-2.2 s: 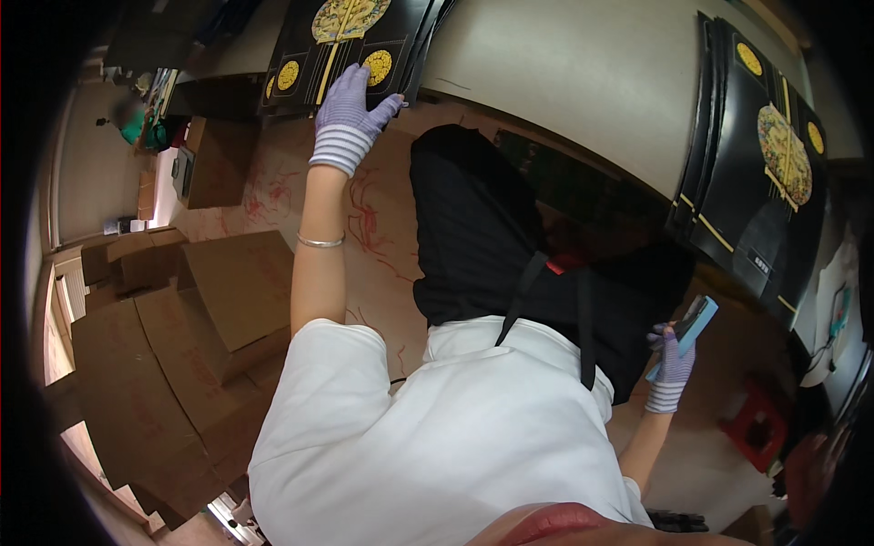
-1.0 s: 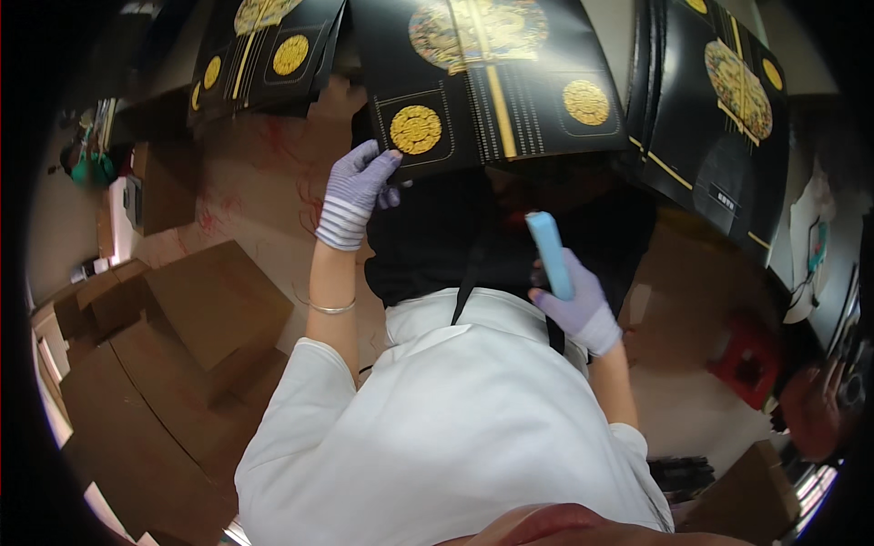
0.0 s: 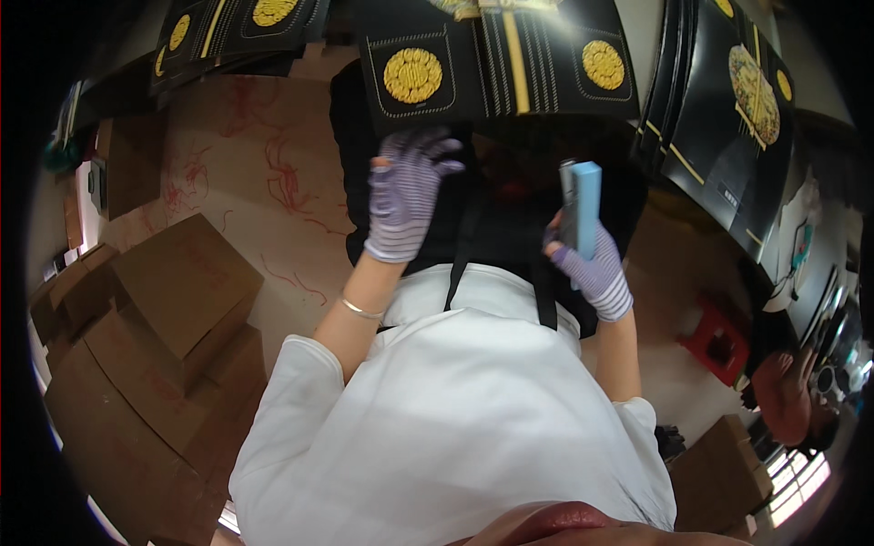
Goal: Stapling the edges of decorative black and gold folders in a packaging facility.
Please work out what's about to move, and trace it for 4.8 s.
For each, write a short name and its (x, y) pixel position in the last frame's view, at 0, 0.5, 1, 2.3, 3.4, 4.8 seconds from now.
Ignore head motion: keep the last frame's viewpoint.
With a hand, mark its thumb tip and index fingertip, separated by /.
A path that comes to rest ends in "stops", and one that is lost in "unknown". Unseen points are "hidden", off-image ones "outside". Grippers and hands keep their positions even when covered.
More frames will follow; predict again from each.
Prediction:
light blue plier stapler: (582, 209) (605, 218) (556, 181) (668, 294) (693, 269) (664, 258)
black and gold folder: (503, 16) (499, 15) (436, 23) (642, 129) (670, 135) (774, 106)
black and gold folder: (225, 19) (225, 19) (225, 19) (225, 19) (225, 19) outside
left hand: (378, 159)/(414, 122) (499, 89)/(513, 95) (434, 137)/(450, 141) (480, 117)/(526, 91) (560, 142)/(557, 123) outside
right hand: (546, 248)/(555, 223) (561, 242)/(573, 223) (519, 211)/(526, 200) (643, 304)/(645, 272) (667, 271)/(661, 275) (636, 266)/(636, 254)

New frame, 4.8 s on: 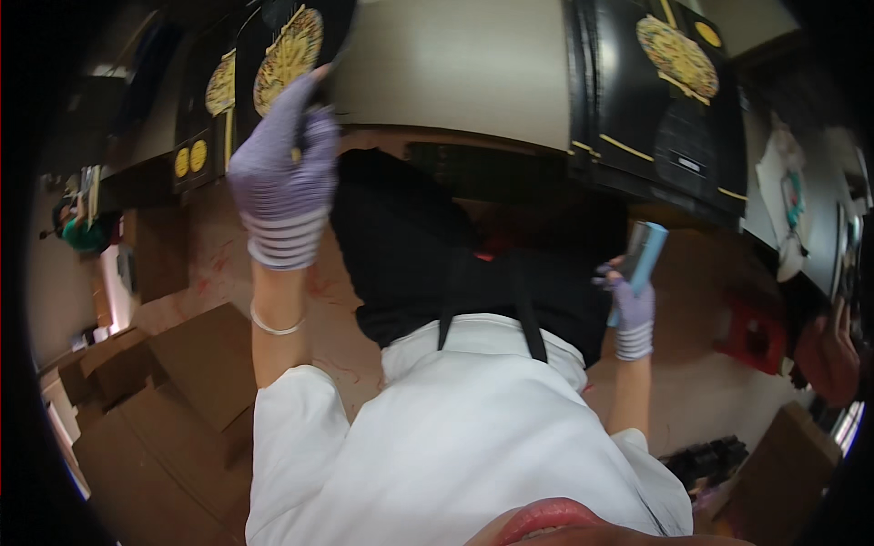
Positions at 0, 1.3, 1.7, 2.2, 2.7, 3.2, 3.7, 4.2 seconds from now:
light blue plier stapler: (639, 259) (525, 251) (582, 257) (633, 256) (618, 242) (591, 255) (709, 326) (623, 285)
black and gold folder: (287, 66) (537, 99) (527, 89) (523, 88) (495, 99) (480, 106) (608, 158) (591, 136)
left hand: (316, 111)/(318, 65) (482, 224)/(484, 217) (453, 219)/(456, 204) (552, 200)/(576, 196) (521, 205)/(529, 206) (523, 223)/(527, 205) (487, 124)/(492, 118) (564, 217)/(562, 199)
right hand: (613, 274)/(614, 263) (505, 285)/(523, 281) (560, 292)/(570, 268) (601, 270)/(609, 254) (588, 261)/(597, 248) (561, 279)/(582, 272) (701, 328)/(701, 305) (609, 291)/(599, 271)

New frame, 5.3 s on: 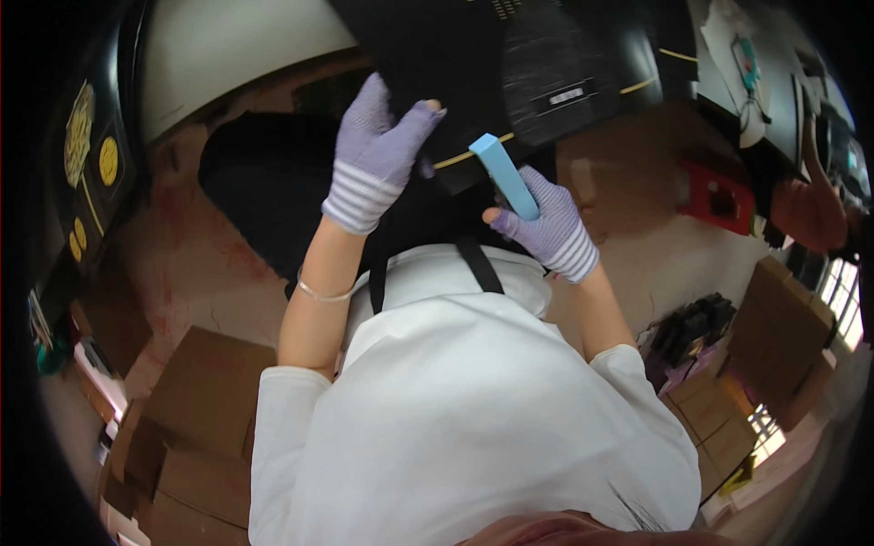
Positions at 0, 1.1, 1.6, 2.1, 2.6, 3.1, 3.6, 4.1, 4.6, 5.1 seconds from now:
light blue plier stapler: (504, 176) (570, 167) (532, 152) (538, 174) (616, 182) (488, 155) (509, 127) (506, 104) (539, 206) (548, 167)
black and gold folder: (505, 34) outside stops
black and gold folder: (79, 141) (68, 150) (69, 141) outside outside outside outside outside stops
left hand: (434, 104)/(426, 75) (135, 116)/(88, 127) (137, 155)/(115, 135) outside (267, 67)/(269, 81) (404, 114)/(409, 108) (378, 110)/(386, 102) (478, 168)/(488, 155) (437, 163)/(446, 81) (521, 198)/(519, 177)
right hand: (482, 213)/(506, 192) (550, 184)/(551, 175) (513, 183)/(520, 168) (514, 201)/(522, 189) (558, 229)/(567, 159) (454, 207)/(468, 179) (483, 178)/(495, 159) (494, 138)/(518, 127) (572, 261)/(548, 242) (556, 184)/(566, 124)

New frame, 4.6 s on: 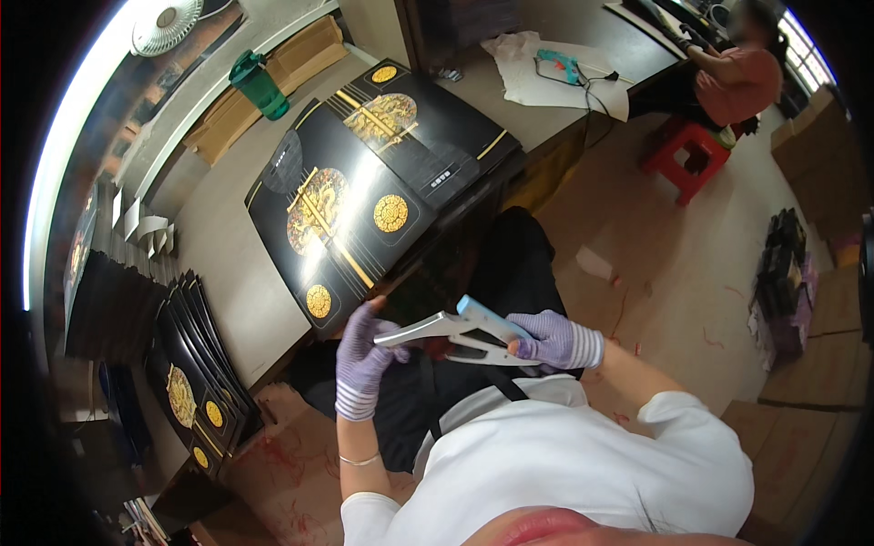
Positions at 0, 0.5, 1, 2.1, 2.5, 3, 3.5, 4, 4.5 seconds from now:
light blue plier stapler: (471, 332) (471, 307) (467, 253) (480, 283) (482, 304) (473, 268) (433, 295) (417, 317) (436, 304)
left hand: (399, 344)/(388, 304) (481, 332)/(474, 322) (407, 268)/(399, 260) (442, 309)/(434, 297) (439, 327)/(433, 316) (434, 303)/(429, 288) (427, 307)/(418, 293) (422, 326)/(410, 308) (406, 326)/(403, 312)
right hand: (510, 346)/(508, 345) (456, 317)/(454, 281) (556, 182)/(556, 182) (488, 74)/(482, 66) (487, 71)/(482, 64) (444, 144)/(433, 129) (449, 287)/(437, 274) (428, 311)/(405, 300) (426, 308)/(407, 295)

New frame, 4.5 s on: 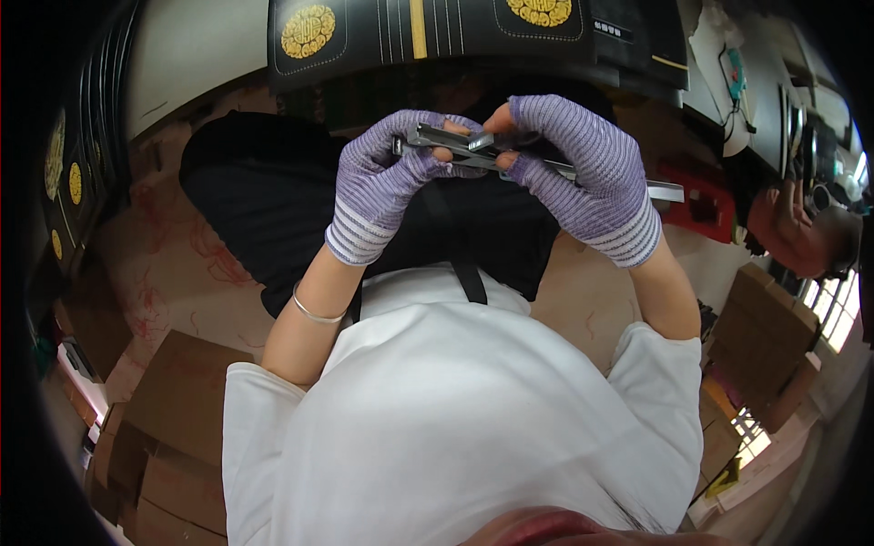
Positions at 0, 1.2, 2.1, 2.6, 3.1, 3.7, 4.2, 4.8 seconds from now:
light blue plier stapler: (512, 158) (516, 215) (393, 216) (419, 162) (443, 170) (569, 114) (657, 199) (588, 175)
black and gold folder: (415, 19) (415, 19) (415, 19) outside outside outside outside (465, 24)
left hand: (446, 154)/(444, 125) (513, 253)/(510, 181) (402, 233)/(382, 236) (291, 71)/(304, 83) (373, 124)/(380, 123) (308, 156)/(315, 145) (297, 128)/(304, 115) (401, 132)/(398, 117)
right hand: (507, 160)/(501, 121) (549, 201)/(546, 179) (403, 261)/(393, 201) (417, 219)/(414, 157) (415, 231)/(427, 177) (519, 155)/(529, 139) (615, 216)/(610, 188) (544, 207)/(529, 169)

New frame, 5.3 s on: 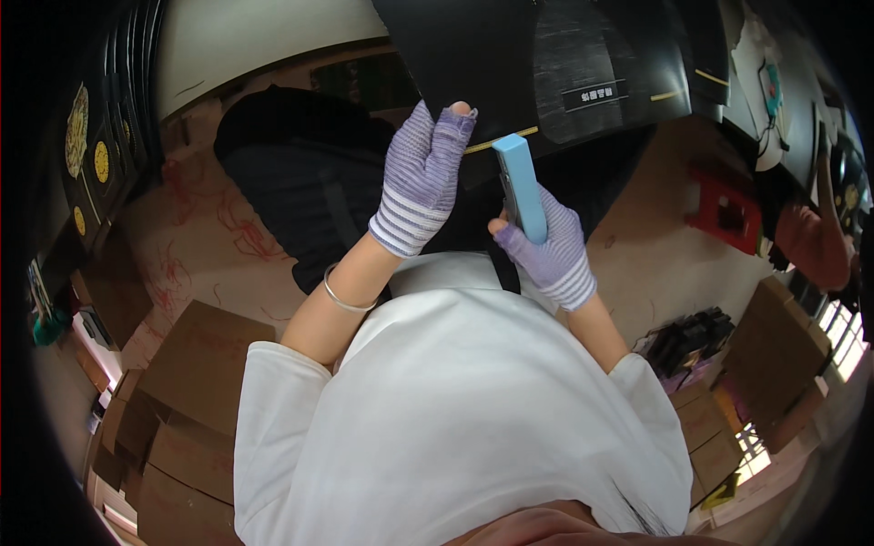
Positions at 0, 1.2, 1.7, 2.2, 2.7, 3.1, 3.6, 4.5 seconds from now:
light blue plier stapler: (520, 190) (674, 191) (654, 166) (608, 183) (560, 189) (608, 167) (613, 178) (603, 236)
black and gold folder: (533, 34) (748, 67) stops
black and gold folder: (78, 136) (78, 136) (91, 131) outside outside outside outside (571, 24)
left hand: (466, 108)/(471, 115) outside/(173, 10) (103, 223)/(102, 244) (275, 117)/(280, 97) (498, 119)/(492, 105) (460, 114)/(455, 101) (529, 117)/(539, 102) (506, 111)/(496, 100)
right hand: (486, 229)/(509, 213) (652, 201)/(644, 186) (633, 190)/(626, 170) (571, 223)/(573, 188) (526, 231)/(533, 205) (574, 204)/(578, 183) (580, 209)/(588, 188) (578, 271)/(576, 235)

